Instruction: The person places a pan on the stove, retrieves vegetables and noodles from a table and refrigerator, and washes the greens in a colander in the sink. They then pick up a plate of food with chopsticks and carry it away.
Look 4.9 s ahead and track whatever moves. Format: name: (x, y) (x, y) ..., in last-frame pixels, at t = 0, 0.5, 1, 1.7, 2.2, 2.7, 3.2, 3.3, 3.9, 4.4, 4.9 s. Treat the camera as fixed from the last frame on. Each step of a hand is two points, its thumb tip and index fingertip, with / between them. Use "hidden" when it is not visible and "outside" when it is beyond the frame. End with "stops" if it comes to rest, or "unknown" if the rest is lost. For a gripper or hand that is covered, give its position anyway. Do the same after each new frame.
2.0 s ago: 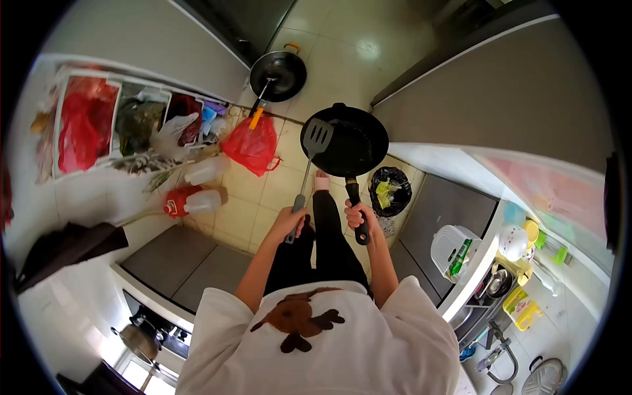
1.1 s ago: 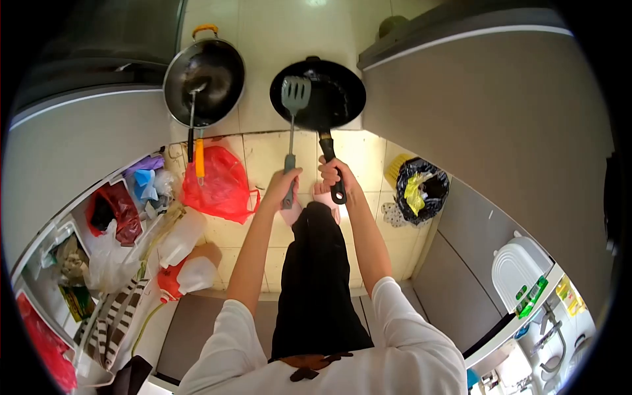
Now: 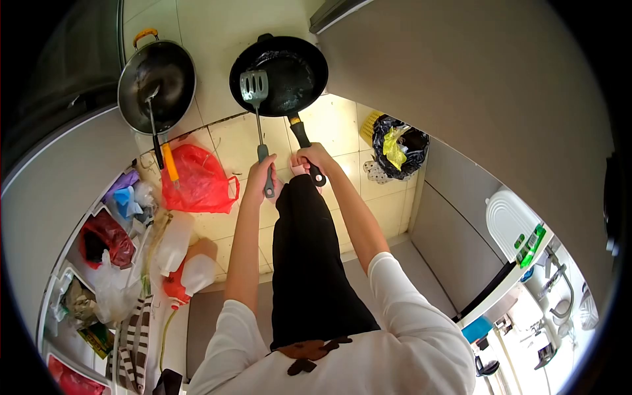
black frying pan: (280, 77) (297, 129) (276, 144) (215, 208) (265, 221) (387, 237) (416, 228) (419, 226) (415, 214) (410, 204) (386, 184)
gray slotted spatula: (258, 117) (271, 164) (264, 195) (236, 246) (263, 241) (349, 242) (381, 220) (382, 217) (381, 202) (384, 193) (375, 183)
left hand: (275, 153)/(274, 165) (285, 218)/(282, 230) (280, 255)/(282, 266) (253, 282)/(259, 289) (263, 295)/(261, 302) (354, 270)/(337, 281) (388, 239)/(375, 241) (392, 236)/(378, 236) (385, 224)/(367, 227) (381, 213)/(369, 215) (370, 201)/(360, 200)
right hand: (299, 153)/(304, 156) (312, 217)/(319, 218) (322, 229)/(329, 229) (258, 256)/(262, 257) (296, 288)/(301, 292) (370, 282)/(375, 283) (383, 256)/(386, 261) (385, 253)/(387, 257) (376, 233)/(376, 237) (374, 223)/(372, 227) (339, 194)/(334, 197)

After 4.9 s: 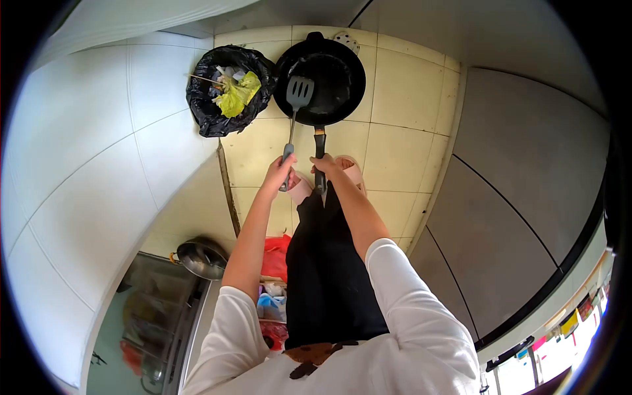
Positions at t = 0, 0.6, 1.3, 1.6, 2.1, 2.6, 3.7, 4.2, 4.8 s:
black frying pan: (320, 82) (318, 86) (321, 98) stops
gray slotted spatula: (294, 118) (299, 109) (314, 106) (314, 106) (314, 106) (314, 106) (314, 106) (314, 106) hidden
wok with orange handles: (203, 258) (203, 258) (203, 258) (203, 258) (203, 258) (203, 258) (209, 259) (210, 281) outside
metal spatula with black handle: (221, 265) (221, 265) (221, 265) (221, 265) (221, 265) (221, 265) (224, 267) (236, 290) (269, 390)
left hand: (296, 154)/(295, 163) (296, 166)/(291, 152) (301, 184)/(292, 177) (281, 256)/(271, 253) (287, 296)/(286, 290) (283, 313)/(287, 310) (251, 259)/(255, 258) (264, 291)/(263, 286) outside/(303, 392)
right hand: (309, 158)/(314, 161) (314, 154)/(319, 152) (360, 185)/(364, 175) (377, 232)/(385, 233) (360, 243)/(359, 232) (268, 278)/(272, 273) (239, 269)/(242, 266) (252, 290)/(255, 291) outside

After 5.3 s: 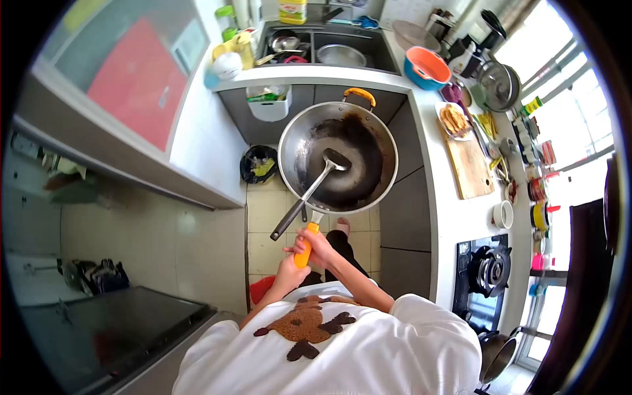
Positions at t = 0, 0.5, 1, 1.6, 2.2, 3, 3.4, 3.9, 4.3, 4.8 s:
wok with orange handles: (338, 158) (431, 144) (522, 232) (529, 274) stops
metal spatula with black handle: (313, 189) (398, 153) (491, 224) (505, 263) stops
left hand: (307, 262)/(302, 252) (356, 224)/(351, 211) (446, 258)/(449, 251) (475, 278)/(476, 272) (483, 272)/(482, 265) stops
right hand: (299, 227)/(303, 236) (373, 179)/(370, 190) (476, 233)/(468, 240) (499, 265)/(494, 270) (479, 313)/(471, 325) (465, 311)/(467, 320) stops

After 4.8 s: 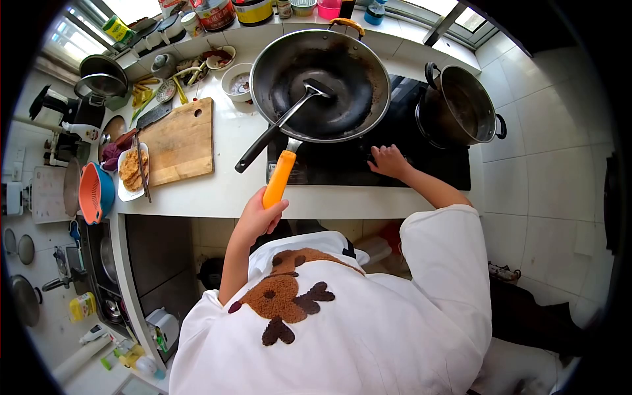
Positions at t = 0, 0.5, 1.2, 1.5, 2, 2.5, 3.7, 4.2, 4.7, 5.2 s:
wok with orange handles: (320, 86) (318, 89) (323, 91) (327, 91) (322, 95) (292, 103) hidden hidden hidden hidden
left hand: (288, 200)/(281, 193) (287, 200)/(281, 193) (277, 190)/(281, 195) (279, 189)/(283, 195) (279, 187)/(283, 195) (231, 230)/(243, 229) (315, 365)/(318, 365) outside outside outside
right hand: (370, 160)/(379, 153) (369, 159)/(380, 152) (374, 161)/(386, 153) (374, 161)/(387, 155) (371, 149)/(380, 163) (298, 223)/(315, 220) (264, 381)/(261, 377) outside outside outside

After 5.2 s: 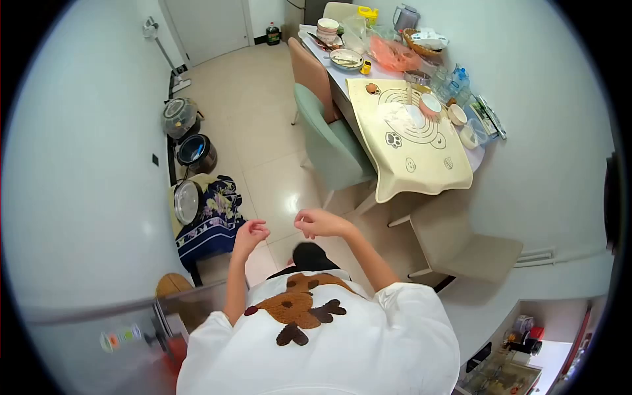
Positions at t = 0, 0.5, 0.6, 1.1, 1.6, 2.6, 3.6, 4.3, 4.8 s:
white noodle packet: hidden hidden hidden (352, 26) (352, 26) (356, 25) outside outside (341, 5)
clear bag of leafy greens: hidden hidden hidden hidden (325, 6) (342, 27) outside outside outside
left hand: (268, 230)/(265, 221) (245, 115)/(247, 113) (238, 104)/(242, 103) (246, 55)/(249, 57) (274, 28)/(276, 30) (338, 26)/(338, 29) (365, 30)/(374, 29) (344, 0)/(347, 8) (336, 7)/(333, 7)
right hand: (297, 223)/(298, 225) (278, 82)/(278, 88) (271, 70)/(272, 75) (279, 33)/(278, 35) (333, 7)/(337, 6) (359, 24)/(360, 29) outside outside outside

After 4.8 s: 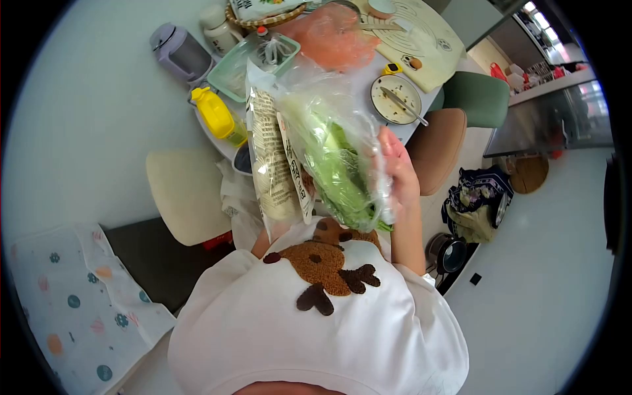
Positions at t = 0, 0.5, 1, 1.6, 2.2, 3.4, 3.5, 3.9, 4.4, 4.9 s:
white noodle packet: (274, 153) (341, 139) (482, 205) (530, 175) (536, 97) (532, 31) (531, 29) (525, 19) (515, 4) outside
clear bag of leafy greens: (336, 158) (423, 185) (511, 244) (548, 208) (563, 138) (545, 60) (544, 54) (534, 32) (525, 20) (517, 7)
left hand: (286, 164)/(311, 164) (338, 160)/(359, 167) (478, 203)/(487, 214) (529, 174)/(534, 182) (536, 97)/(538, 101) (533, 31)/(529, 29) (531, 29)/(528, 27) (525, 18)/(522, 17) (514, 3)/(512, 3) outside
right hand: (379, 157)/(390, 153) (467, 226)/(469, 201) (522, 272)/(528, 259) (560, 223)/(560, 220) (572, 146)/(572, 143) (553, 64)/(551, 61) (553, 59)/(551, 55) (541, 35)/(540, 33) (533, 23)/(531, 21) (521, 9)/(520, 8)

